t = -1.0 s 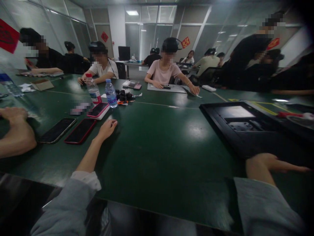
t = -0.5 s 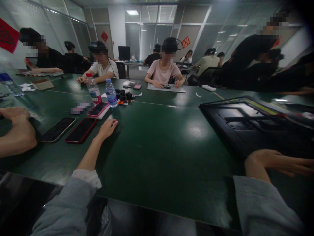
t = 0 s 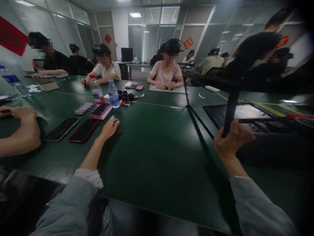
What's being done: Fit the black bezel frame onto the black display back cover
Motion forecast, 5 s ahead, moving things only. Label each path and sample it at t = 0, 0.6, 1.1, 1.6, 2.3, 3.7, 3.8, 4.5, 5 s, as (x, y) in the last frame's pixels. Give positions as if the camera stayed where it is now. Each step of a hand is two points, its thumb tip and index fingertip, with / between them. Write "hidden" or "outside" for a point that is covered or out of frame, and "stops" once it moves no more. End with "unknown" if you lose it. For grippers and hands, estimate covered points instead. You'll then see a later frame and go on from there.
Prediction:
black rectangular bezel frame: (209, 105) (165, 112) (153, 120) (152, 123) stops
left hand: (119, 122)/(119, 120) (115, 114)/(115, 112) (115, 120)/(114, 120) (115, 124)/(115, 123) (115, 125)/(114, 123) stops
right hand: (220, 131)/(236, 120) (205, 128)/(219, 117) (189, 134)/(189, 133) (191, 136)/(191, 131) (192, 135)/(191, 130) (192, 136)/(188, 129) stops

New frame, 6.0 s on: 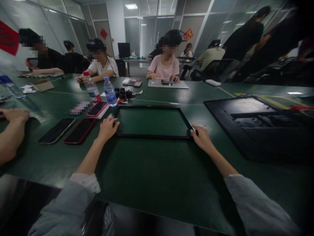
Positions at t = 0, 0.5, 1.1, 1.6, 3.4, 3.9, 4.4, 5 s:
black rectangular bezel frame: (150, 122) (150, 121) (150, 121) (150, 121) (152, 95) (159, 84) (160, 110) (156, 117)
black display back cover: (251, 121) (251, 121) (251, 121) (251, 121) hidden (159, 118) (153, 117) (153, 119)
left hand: (119, 123)/(118, 119) (126, 134)/(124, 124) (128, 136)/(125, 124) (128, 136)/(125, 124) (122, 119)/(120, 120) (121, 118)/(118, 118) (129, 128)/(124, 123) (129, 135)/(123, 133)

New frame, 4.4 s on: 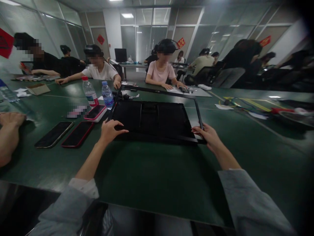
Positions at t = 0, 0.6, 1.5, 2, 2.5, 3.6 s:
black rectangular bezel frame: (156, 113) (153, 120) (151, 120) (151, 121) stops
left hand: (127, 130)/(122, 126) (127, 137)/(121, 135) (113, 124)/(111, 122) (114, 123)/(110, 124) (122, 125)/(118, 116) (108, 123)/(107, 120)
right hand: (196, 124)/(196, 124) (192, 129)/(191, 124) (191, 129)/(192, 124) (190, 128)/(191, 123) (180, 129)/(185, 120) (184, 130)/(188, 120)

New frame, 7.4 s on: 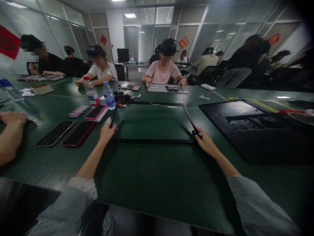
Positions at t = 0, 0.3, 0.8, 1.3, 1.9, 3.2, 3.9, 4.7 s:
black rectangular bezel frame: (151, 122) (151, 124) (151, 126) (151, 127) (151, 124) (161, 107) (156, 112) (155, 123)
left hand: (116, 125)/(116, 125) (114, 127)/(113, 126) (115, 127)/(113, 126) (115, 127)/(114, 126) (115, 125)/(114, 124) (113, 119)/(106, 112) (113, 122)/(111, 112) (117, 127)/(118, 121)
right hand: (195, 135)/(193, 127) (195, 135)/(193, 128) (195, 135)/(192, 129) (195, 135)/(191, 130) (195, 135)/(191, 129) (199, 130)/(202, 124) (198, 132)/(198, 128) (198, 133)/(197, 130)

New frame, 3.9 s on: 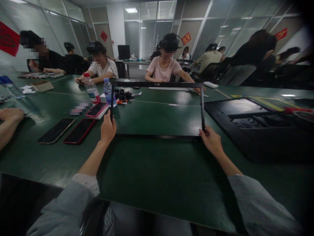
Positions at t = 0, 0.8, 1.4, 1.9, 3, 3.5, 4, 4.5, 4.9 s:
black rectangular bezel frame: (158, 110) (156, 121) (156, 122) (153, 120) (153, 119) (158, 102) (160, 90) (159, 114) (157, 115)
black display back cover: (250, 121) (250, 121) (250, 121) (250, 121) hidden hidden (170, 117) (153, 119) (153, 119)
left hand: (114, 119)/(111, 110) (118, 125)/(119, 118) (117, 126)/(120, 121) (121, 124)/(120, 121) (129, 132)/(124, 130) (126, 125)/(122, 124) (124, 121)/(120, 121) (129, 129)/(123, 125) (129, 133)/(124, 129)
right hand: (199, 130)/(200, 126) (200, 131)/(199, 128) (200, 131)/(199, 128) (191, 134)/(192, 127) unknown

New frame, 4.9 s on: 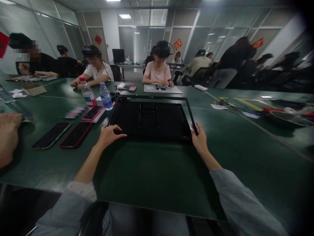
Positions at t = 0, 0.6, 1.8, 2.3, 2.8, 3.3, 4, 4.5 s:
black rectangular bezel frame: (152, 117) (150, 121) (149, 120) (148, 121) (148, 121) stops
left hand: (126, 135)/(120, 132) (122, 130)/(119, 129) (113, 124)/(110, 124) (111, 124)/(108, 124) (111, 125)/(106, 125) (116, 123)/(111, 116) (122, 126)/(119, 121) (110, 123)/(103, 119)

